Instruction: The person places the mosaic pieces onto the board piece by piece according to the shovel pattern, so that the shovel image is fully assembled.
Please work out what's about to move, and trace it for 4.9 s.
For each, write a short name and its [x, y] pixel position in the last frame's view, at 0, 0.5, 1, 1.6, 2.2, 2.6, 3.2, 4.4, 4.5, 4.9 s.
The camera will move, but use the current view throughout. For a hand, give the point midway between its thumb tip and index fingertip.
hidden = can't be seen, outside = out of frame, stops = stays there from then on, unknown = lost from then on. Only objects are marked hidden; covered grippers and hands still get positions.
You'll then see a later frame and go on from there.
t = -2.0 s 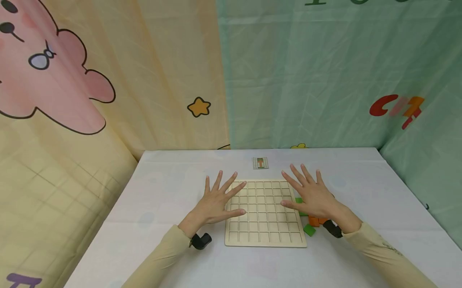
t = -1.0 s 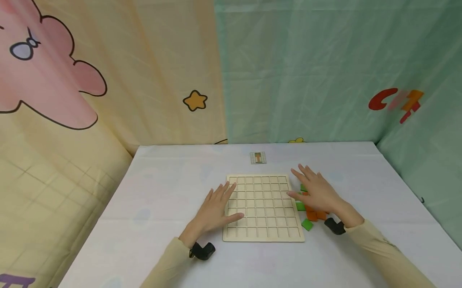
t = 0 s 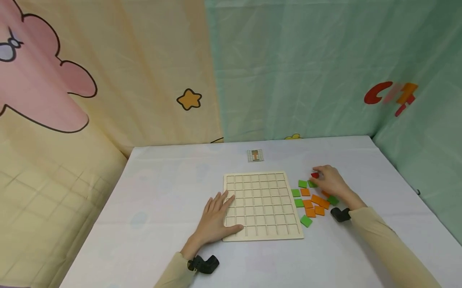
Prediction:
red quarter-circle tile: [315, 175] [315, 175] [319, 175] [321, 175] [294, 170] [269, 175] [251, 176] [247, 177] stops
right hand: [311, 175] [314, 177] [316, 179] [317, 179] [292, 171] [268, 175] [252, 175] [247, 176] stops

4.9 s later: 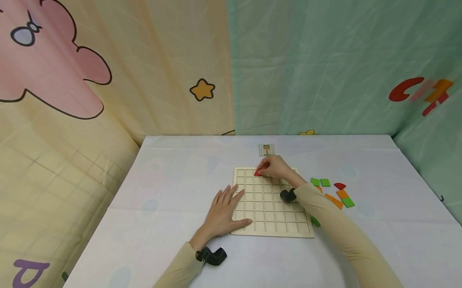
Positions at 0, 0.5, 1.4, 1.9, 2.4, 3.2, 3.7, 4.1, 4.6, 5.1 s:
green square tile: [315, 182] [315, 182] [315, 182] [315, 182] [315, 182] [315, 182] [315, 182] [314, 183] [304, 174] [286, 172]
right hand: [257, 172] [257, 172] [269, 167] [299, 172] [313, 183] [317, 185] [317, 184] [316, 185] [307, 176] [288, 172]

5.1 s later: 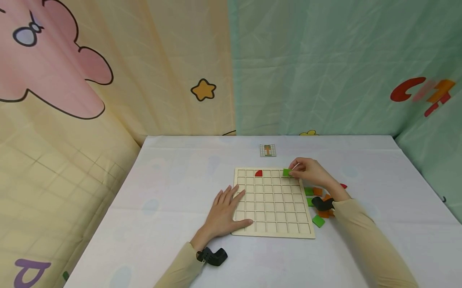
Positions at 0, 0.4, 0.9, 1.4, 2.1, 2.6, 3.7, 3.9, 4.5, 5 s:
green square tile: [287, 173] [275, 174] [268, 174] stops
right hand: [289, 173] [277, 175] [270, 173] [268, 172] [267, 171] [267, 172] [317, 175] [328, 180] [342, 188] [343, 187]

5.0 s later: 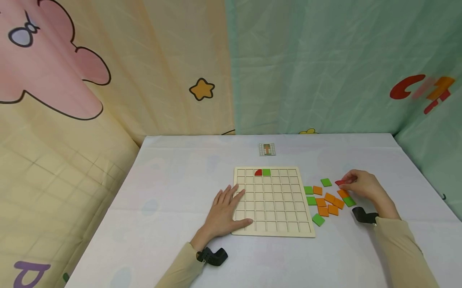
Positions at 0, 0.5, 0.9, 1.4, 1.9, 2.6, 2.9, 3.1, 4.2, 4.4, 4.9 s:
red quarter-circle tile: [341, 182] [336, 176] [320, 172] [291, 169] [277, 172] stops
right hand: [343, 186] [335, 179] [318, 172] [291, 171] [277, 172] [275, 172] [275, 171] [275, 171] [276, 170] [284, 168] [304, 183]

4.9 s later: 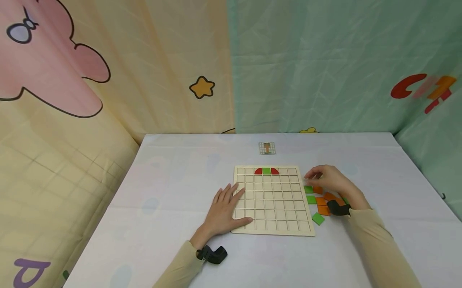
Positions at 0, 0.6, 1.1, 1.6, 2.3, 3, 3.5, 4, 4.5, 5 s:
green square tile: [308, 190] [308, 187] [309, 186] [309, 185] [300, 174] [272, 176] [263, 178] [259, 179] stops
right hand: [304, 182] [308, 188] [309, 187] [309, 184] [301, 174] [273, 175] [264, 177] [259, 177] stops

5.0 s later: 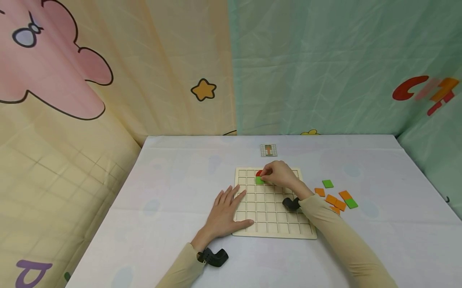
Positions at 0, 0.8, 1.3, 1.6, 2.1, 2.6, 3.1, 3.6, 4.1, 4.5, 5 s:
orange square tile: [320, 192] [320, 192] [320, 192] [320, 192] [320, 192] [320, 192] [319, 192] [319, 191] [317, 190] [303, 183] [283, 182]
right hand: [260, 180] [259, 182] [271, 181] [285, 178] [306, 182] [315, 192] [318, 195] [320, 195] [316, 193] [301, 187] [281, 185]

